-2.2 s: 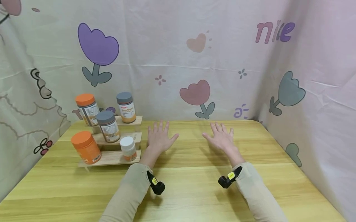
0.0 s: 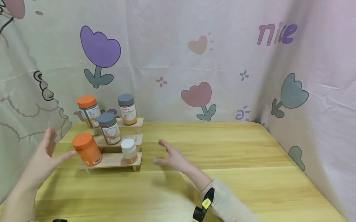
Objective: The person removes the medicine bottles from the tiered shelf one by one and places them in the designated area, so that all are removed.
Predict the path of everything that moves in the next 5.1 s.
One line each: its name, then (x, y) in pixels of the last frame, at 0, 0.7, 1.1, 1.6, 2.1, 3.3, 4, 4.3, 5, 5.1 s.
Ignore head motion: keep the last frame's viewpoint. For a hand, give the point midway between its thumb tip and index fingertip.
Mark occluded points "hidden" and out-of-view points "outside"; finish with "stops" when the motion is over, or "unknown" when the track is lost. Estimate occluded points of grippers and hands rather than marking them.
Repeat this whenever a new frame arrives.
wooden three-tier shelf: (114, 146) (114, 146) (114, 146) (116, 146) (124, 146) (151, 147) (161, 147) stops
gray-lidded bottle with white and yellow label: (128, 110) (128, 110) (128, 110) (129, 110) (138, 110) (166, 110) (176, 112) stops
orange-lidded bottle with white label: (90, 112) (90, 112) (90, 112) (91, 112) (101, 112) (132, 112) (142, 113) stops
larger gray-lidded bottle with white label: (110, 128) (110, 128) (110, 128) (110, 128) (120, 129) (151, 129) (161, 130) stops
solid orange bottle: (87, 149) (87, 149) (87, 149) (89, 150) (98, 150) (131, 149) (142, 150) stops
small white bottle: (130, 151) (130, 151) (130, 151) (131, 151) (140, 152) (170, 152) (180, 153) stops
left hand: (55, 139) (75, 165) (77, 164) (78, 165) (85, 166) (119, 166) (128, 168) stops
right hand: (152, 150) (137, 162) (134, 162) (136, 162) (146, 162) (177, 161) (187, 162) (189, 161) (196, 135) (195, 129)

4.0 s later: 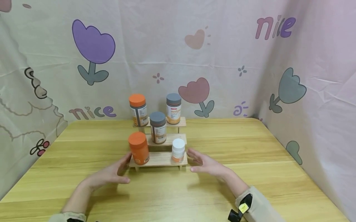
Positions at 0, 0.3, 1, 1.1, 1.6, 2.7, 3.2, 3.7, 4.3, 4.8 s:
gray-lidded bottle with white and yellow label: (174, 109) (174, 109) (174, 109) (174, 109) (174, 109) (174, 109) (176, 109) (193, 106) (210, 117) (211, 127)
right hand: (185, 159) (187, 158) (194, 132) (193, 126) (180, 104) (171, 98) (174, 98) (193, 95) (210, 109) (213, 120)

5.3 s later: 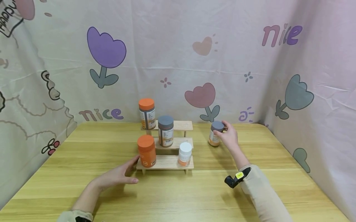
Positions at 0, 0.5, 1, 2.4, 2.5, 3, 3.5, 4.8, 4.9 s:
orange-lidded bottle with white label: (147, 114) (147, 114) (147, 114) (147, 114) (147, 114) (147, 114) (147, 114) (189, 105) (193, 105)
right hand: (216, 127) (216, 128) (215, 123) (167, 98) (162, 98) (143, 101) (141, 104) (187, 95) (191, 95)

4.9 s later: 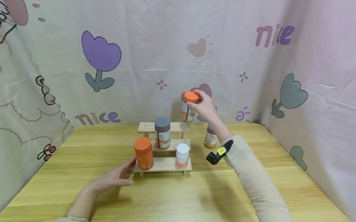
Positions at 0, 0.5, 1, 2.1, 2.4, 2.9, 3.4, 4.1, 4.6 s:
orange-lidded bottle with white label: (189, 107) (211, 107) (234, 113) (237, 135) stops
right hand: (187, 96) (210, 97) (236, 103) (240, 126) (239, 127) (239, 129) (240, 124) (233, 106) (211, 103)

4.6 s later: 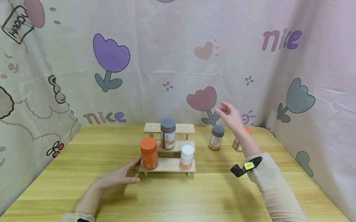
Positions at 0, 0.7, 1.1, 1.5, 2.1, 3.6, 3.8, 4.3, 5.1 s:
larger gray-lidded bottle with white label: (168, 134) (168, 134) (168, 134) (168, 134) (169, 134) (198, 120) (205, 120) (222, 120) (240, 135)
right hand: (216, 106) (184, 113) (172, 119) (165, 124) (164, 124) (197, 110) (204, 108) (222, 109) (242, 124)

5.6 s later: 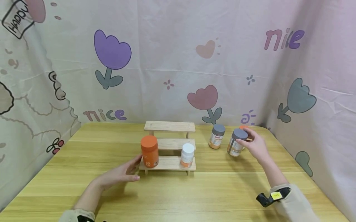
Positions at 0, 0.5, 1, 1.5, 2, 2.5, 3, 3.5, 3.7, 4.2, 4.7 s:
right hand: (238, 134) (236, 138) (237, 140) (237, 140) (239, 134) (231, 130) (215, 132) (199, 138) (194, 141) (187, 147) (184, 149)

